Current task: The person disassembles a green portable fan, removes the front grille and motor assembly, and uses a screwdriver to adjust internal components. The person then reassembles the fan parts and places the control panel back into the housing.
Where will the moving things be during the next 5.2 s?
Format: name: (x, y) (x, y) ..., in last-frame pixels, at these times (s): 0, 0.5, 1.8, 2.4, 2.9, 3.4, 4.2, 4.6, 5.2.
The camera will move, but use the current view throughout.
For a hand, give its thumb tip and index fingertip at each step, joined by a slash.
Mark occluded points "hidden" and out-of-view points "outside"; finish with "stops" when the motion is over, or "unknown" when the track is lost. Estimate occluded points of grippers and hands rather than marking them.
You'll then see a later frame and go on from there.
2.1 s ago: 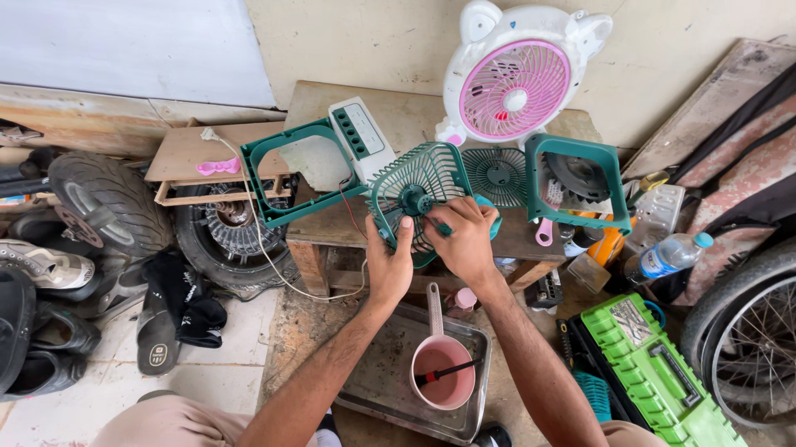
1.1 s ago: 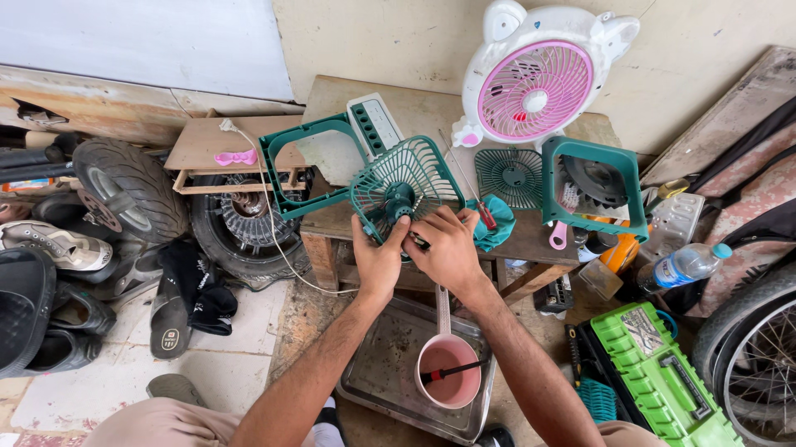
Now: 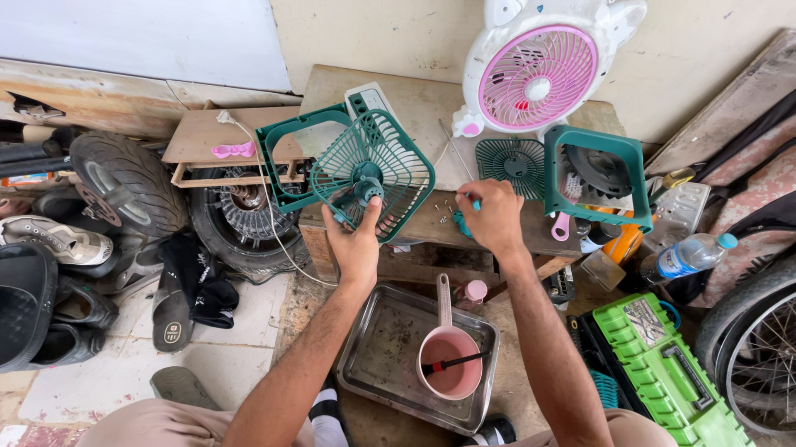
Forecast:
green fan grille with motor mount: (372, 174) (387, 181) (406, 161) (409, 139) (399, 132) (399, 138) (448, 139) (483, 173) (473, 186)
small round green fan motor: (368, 189) (382, 192) (532, 194) (544, 207) (534, 201) (535, 190) hidden hidden hidden
left hand: (373, 200)/(350, 188) (386, 205)/(362, 190) (396, 187)/(382, 174) (413, 175)/(366, 159) (406, 181)/(353, 150) (410, 186)/(354, 157) (444, 205)/(430, 202) (462, 232)/(448, 225) (424, 207)/(414, 172)
right hand: (460, 198)/(459, 194) (448, 196)/(449, 184) (558, 204)/(531, 181) (574, 221)/(549, 218) (567, 213)/(540, 207) (554, 197)/(546, 190) (524, 219)/(530, 191) (523, 190)/(512, 173) (508, 192)/(494, 188)

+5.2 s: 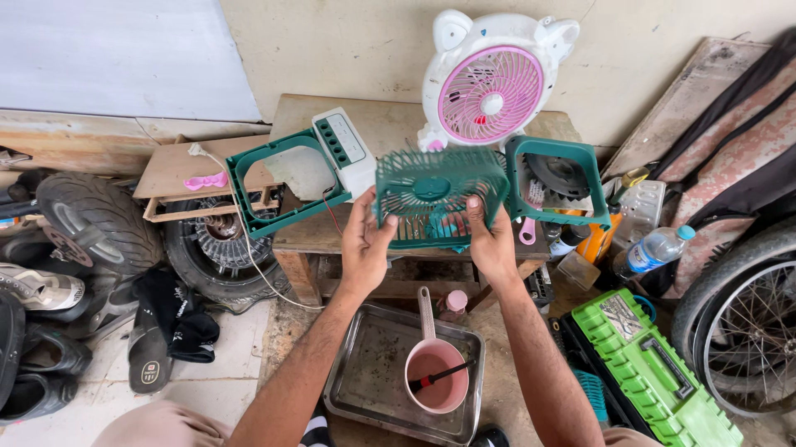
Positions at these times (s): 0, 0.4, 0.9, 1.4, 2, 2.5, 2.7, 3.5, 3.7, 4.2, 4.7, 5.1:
green fan grille with motor mount: (439, 196) (440, 200) (372, 184) (368, 184) (356, 171) (283, 143) (294, 147) stops
long red-handled screwdriver: (471, 210) (471, 210) (471, 210) (441, 203) (455, 160) (353, 215) (316, 230) (325, 218) (325, 217) (327, 220) (322, 218) (315, 220)
left hand: (394, 219)/(382, 187) (412, 238)/(388, 191) (336, 200)/(344, 192) (339, 201)/(336, 191) (341, 198)/(320, 182) (282, 178)/(253, 172) (294, 184)/(264, 174) stops
right hand: (472, 199)/(460, 197) (455, 203)/(441, 207) (446, 206)/(449, 195) (448, 218)/(454, 210) (486, 187)/(485, 179) (438, 214)/(438, 199) (405, 231)/(401, 217) (402, 229)/(400, 217) (400, 229)/(399, 217) (401, 231)/(398, 220) (399, 228)/(398, 217) (395, 236)/(391, 222)

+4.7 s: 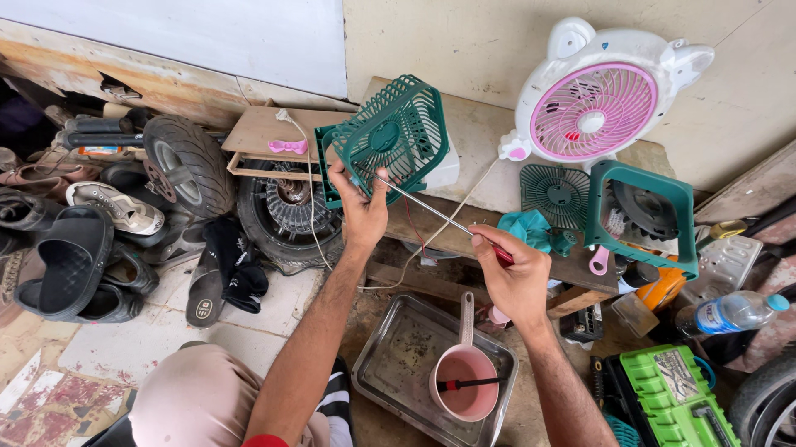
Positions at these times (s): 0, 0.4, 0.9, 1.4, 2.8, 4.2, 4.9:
green fan grille with motor mount: (391, 137) (389, 138) (397, 148) (404, 150) (412, 138) (503, 194) (493, 192)
long red-handled screwdriver: (453, 222) (447, 224) (438, 226) (435, 224) (468, 225) (551, 256) (532, 249)
left hand: (381, 173)/(354, 158) (382, 173)/(352, 158) (385, 175)/(359, 160) (393, 178)/(367, 163) (404, 171)/(373, 152) (483, 214)/(465, 191) (476, 211)/(457, 190)
right hand: (476, 238)/(476, 226) (471, 244)/(468, 230) (485, 262)/(458, 228) (470, 264)/(465, 252) (493, 252)/(500, 237) (568, 290)/(581, 284) (554, 292)/(555, 275)

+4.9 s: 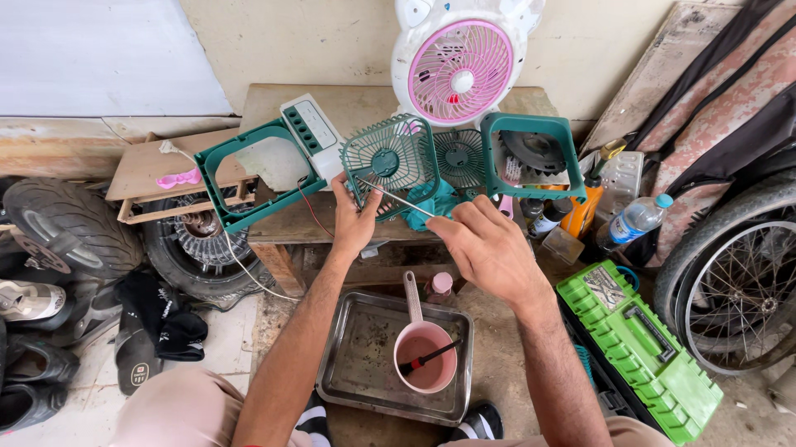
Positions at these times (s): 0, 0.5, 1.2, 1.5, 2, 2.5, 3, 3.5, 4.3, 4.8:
long red-handled screwdriver: (413, 206) (410, 205) (395, 204) (394, 200) (397, 202) (405, 207) (395, 204) (394, 204) (388, 205) (395, 200)
right hand: (445, 239)/(436, 223) (445, 240)/(432, 221) (426, 238)/(419, 212) (435, 238)/(414, 204) (436, 232)/(422, 205) (427, 228)/(425, 200) (427, 230)/(419, 208) (421, 236)/(417, 210) (416, 239)/(406, 222) (423, 226)/(420, 209)

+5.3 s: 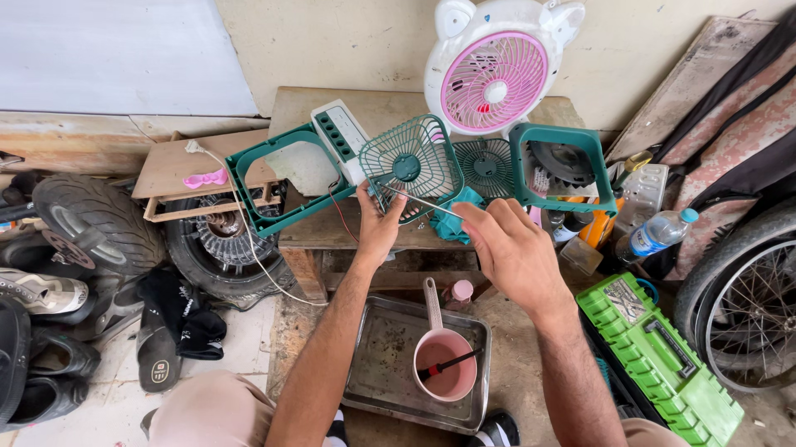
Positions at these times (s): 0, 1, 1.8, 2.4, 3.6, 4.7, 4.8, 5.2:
green fan grille with motor mount: (409, 169) (410, 169) (435, 164) (404, 147) (499, 209) (514, 205) (506, 203) (419, 140)
long red-handled screwdriver: (434, 206) (456, 205) (519, 150) (450, 197) stops
small green plastic cover: hidden hidden hidden hidden (422, 217) (449, 207) (462, 195) (522, 171)
left hand: (401, 192)/(379, 175) (397, 192)/(376, 177) (399, 182)/(385, 168) (354, 174)/(338, 163) (431, 226)/(415, 194) (411, 216)/(410, 196) (405, 209)/(406, 192) (368, 161)/(354, 162)
right hand: (464, 229)/(460, 208) (479, 216)/(483, 197) (566, 180)/(562, 181) (477, 195)/(477, 187) (433, 221)/(434, 195) (447, 224)/(461, 199) (468, 212)/(481, 187) (546, 168)/(534, 163)

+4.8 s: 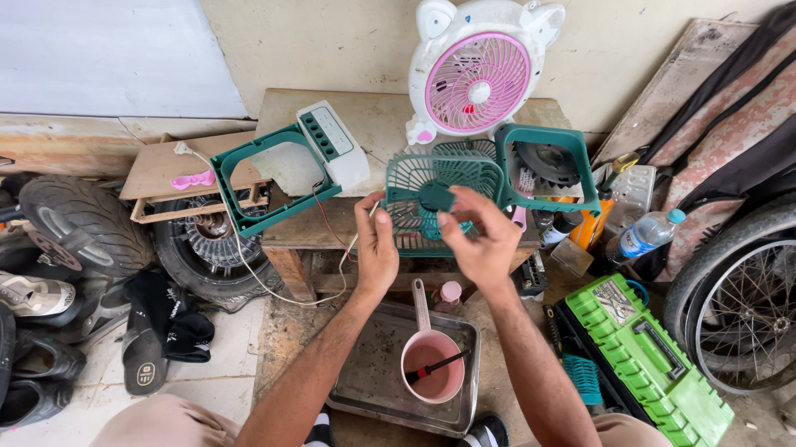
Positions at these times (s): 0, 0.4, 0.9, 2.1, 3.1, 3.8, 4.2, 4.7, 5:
green fan grille with motor mount: (442, 201) (369, 142) (347, 76) (336, 82) (257, 98) stops
green fan housing with white control base: (289, 168) (289, 168) (289, 168) (289, 168) (270, 143) (268, 157) (296, 190) (344, 182) (371, 179)
small green plastic cover: (437, 197) (496, 172) (441, 159) hidden hidden hidden hidden hidden hidden
left hand: (382, 212)/(385, 195) (346, 165)/(334, 166) (345, 94)/(311, 95) (360, 90)/(343, 90) (294, 214)/(285, 190) (259, 155)/(263, 143) (269, 146)/(288, 162) (317, 157)/(296, 105) (358, 146)/(342, 110)
right hand: (442, 214)/(455, 188) (519, 170)/(508, 165) (426, 166)/(433, 155) (390, 156)/(392, 148) (329, 156)/(352, 127) (356, 144)/(356, 122) (386, 158)/(401, 120) (433, 155)/(433, 132) (462, 164)/(430, 162)

